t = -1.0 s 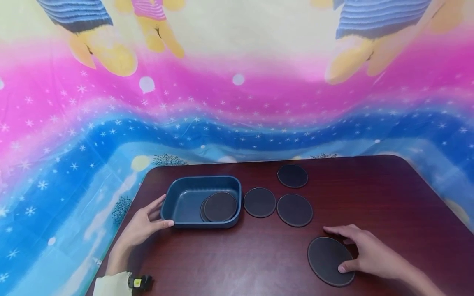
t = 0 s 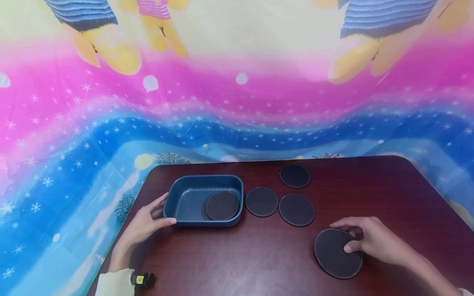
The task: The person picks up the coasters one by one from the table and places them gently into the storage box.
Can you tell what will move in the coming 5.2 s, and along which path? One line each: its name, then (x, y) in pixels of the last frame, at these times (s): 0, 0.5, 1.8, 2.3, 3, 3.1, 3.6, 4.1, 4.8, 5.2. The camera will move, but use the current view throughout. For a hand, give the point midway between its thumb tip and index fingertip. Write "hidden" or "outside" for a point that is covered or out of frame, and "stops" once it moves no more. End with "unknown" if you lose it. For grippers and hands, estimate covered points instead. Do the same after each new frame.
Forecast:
dark round coaster: (338, 253) (335, 236) (322, 203) (321, 198) (319, 193) (319, 193) (314, 191) (307, 189) (298, 187) (292, 187)
right hand: (339, 239) (343, 221) (336, 195) (335, 191) (335, 187) (334, 187) (328, 185) (322, 183) (312, 180) (306, 179)

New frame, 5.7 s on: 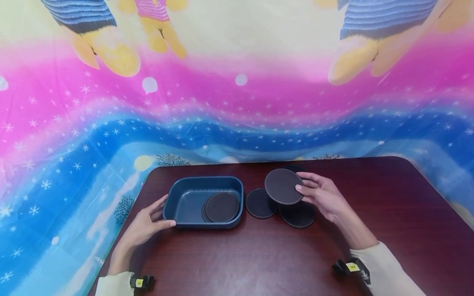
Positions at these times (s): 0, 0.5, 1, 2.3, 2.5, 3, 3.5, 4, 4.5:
dark round coaster: (284, 187) (274, 190) (266, 189) (241, 192) (238, 192) (231, 195) (226, 195) (223, 197) (222, 198)
right hand: (299, 180) (289, 182) (279, 181) (255, 184) (251, 184) (243, 186) (238, 186) (235, 187) (233, 188)

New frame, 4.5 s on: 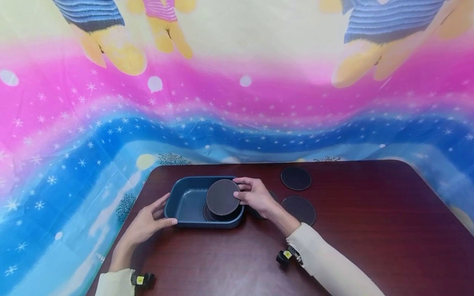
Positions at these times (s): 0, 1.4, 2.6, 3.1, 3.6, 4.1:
right hand: (235, 188) (247, 185) (299, 198) (298, 209) (301, 203) (309, 201)

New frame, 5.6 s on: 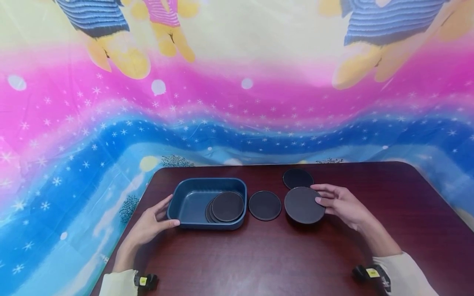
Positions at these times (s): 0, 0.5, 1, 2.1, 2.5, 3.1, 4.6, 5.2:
dark round coaster: (304, 206) (304, 197) (297, 190) (285, 187) (279, 188) (272, 187) (258, 189) (249, 191)
right hand: (316, 192) (315, 187) (309, 181) (299, 179) (293, 179) (286, 178) (272, 180) (264, 182)

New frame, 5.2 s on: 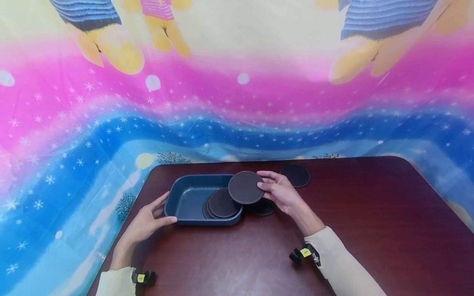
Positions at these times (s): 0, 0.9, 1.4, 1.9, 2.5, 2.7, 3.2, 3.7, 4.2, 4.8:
dark round coaster: (247, 187) (231, 193) (228, 194) (226, 195) (225, 197) (223, 198) (225, 201) stops
right hand: (261, 178) (244, 184) (240, 183) (236, 183) (232, 185) (231, 186) (238, 180) (255, 182) (267, 182) (269, 188)

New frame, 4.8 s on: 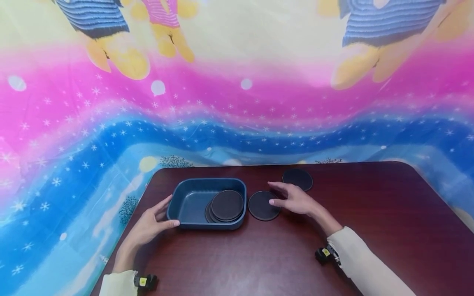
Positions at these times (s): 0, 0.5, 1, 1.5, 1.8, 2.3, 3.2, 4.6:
dark round coaster: (264, 206) (264, 206) (265, 206) (265, 203) (267, 203) (272, 204) (277, 191) (273, 188)
right hand: (272, 192) (268, 194) (268, 202) (271, 196) (274, 194) (282, 193) (293, 182) (288, 181)

